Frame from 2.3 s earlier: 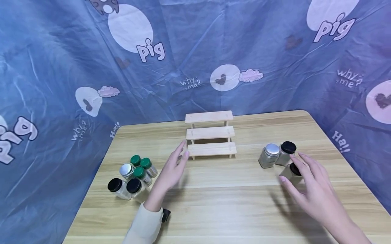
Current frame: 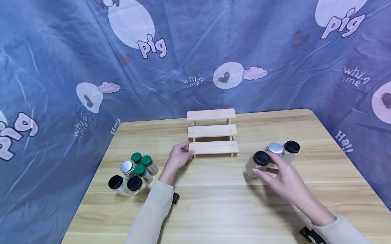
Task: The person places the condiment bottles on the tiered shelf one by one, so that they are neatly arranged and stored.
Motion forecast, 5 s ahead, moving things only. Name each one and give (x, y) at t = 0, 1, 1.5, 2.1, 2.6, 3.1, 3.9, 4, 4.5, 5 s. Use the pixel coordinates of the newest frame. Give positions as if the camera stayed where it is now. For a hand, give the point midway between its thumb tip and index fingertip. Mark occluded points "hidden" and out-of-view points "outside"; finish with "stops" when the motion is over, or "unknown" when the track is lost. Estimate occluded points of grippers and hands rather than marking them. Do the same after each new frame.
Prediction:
black-lidded jar of brown spice: (258, 163) (196, 106) (192, 103) (193, 107) stops
black-lidded jar of pale powder: (290, 151) (290, 151) (290, 151) (290, 151) (290, 151) (290, 151) (290, 151) (290, 153) (289, 152) (290, 142)
right hand: (261, 165) (197, 106) (194, 103) (199, 104) (222, 118) (256, 131) (301, 150) (299, 153) (296, 156) (298, 144)

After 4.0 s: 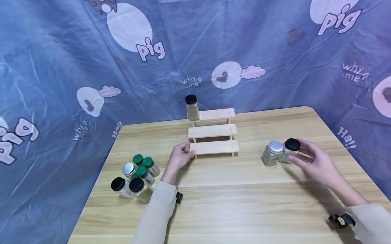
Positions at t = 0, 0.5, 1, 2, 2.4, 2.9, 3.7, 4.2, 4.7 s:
black-lidded jar of pale powder: (290, 150) (290, 149) (290, 139) (238, 108) (220, 104) (211, 106) stops
right hand: (300, 150) (297, 153) (299, 141) (245, 105) (225, 101) (217, 101) (230, 104) (263, 115) (284, 144)

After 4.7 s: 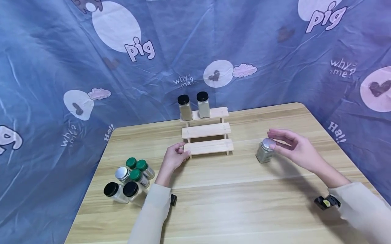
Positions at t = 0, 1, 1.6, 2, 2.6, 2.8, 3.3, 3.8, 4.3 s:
silver-lidded jar of green herbs: (265, 150) (265, 151) (252, 140) (240, 115) (223, 103) stops
right hand: (277, 141) (274, 153) (262, 142) (249, 117) (231, 102) (229, 102) (228, 101) (233, 109) (235, 131)

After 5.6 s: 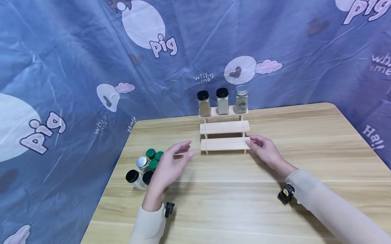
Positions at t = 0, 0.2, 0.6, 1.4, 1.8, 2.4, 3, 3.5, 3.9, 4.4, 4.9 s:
black-lidded jar of white powder: (136, 180) (136, 180) (136, 180) (136, 179) (136, 179) (133, 177) (122, 157) (157, 136) (194, 126) (225, 120) (236, 117)
left hand: (195, 148) (177, 150) (127, 165) (136, 180) (139, 180) (136, 178) (124, 157) (162, 135) (200, 125) (232, 119) (244, 116)

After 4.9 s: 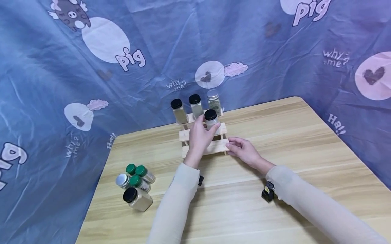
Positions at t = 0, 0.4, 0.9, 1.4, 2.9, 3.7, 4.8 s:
black-lidded jar of tan powder: (137, 199) (137, 199) (137, 199) (137, 199) (137, 199) (136, 199) (177, 161)
left hand: (218, 119) (221, 118) (220, 118) (202, 125) (125, 184) (139, 197) (181, 160)

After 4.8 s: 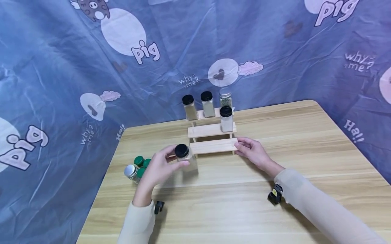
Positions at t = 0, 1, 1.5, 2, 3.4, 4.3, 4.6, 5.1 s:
black-lidded jar of tan powder: (186, 157) (208, 121) stops
left hand: (190, 157) (215, 119) (216, 120) (214, 119) (175, 135) (122, 162) (127, 168) (134, 172)

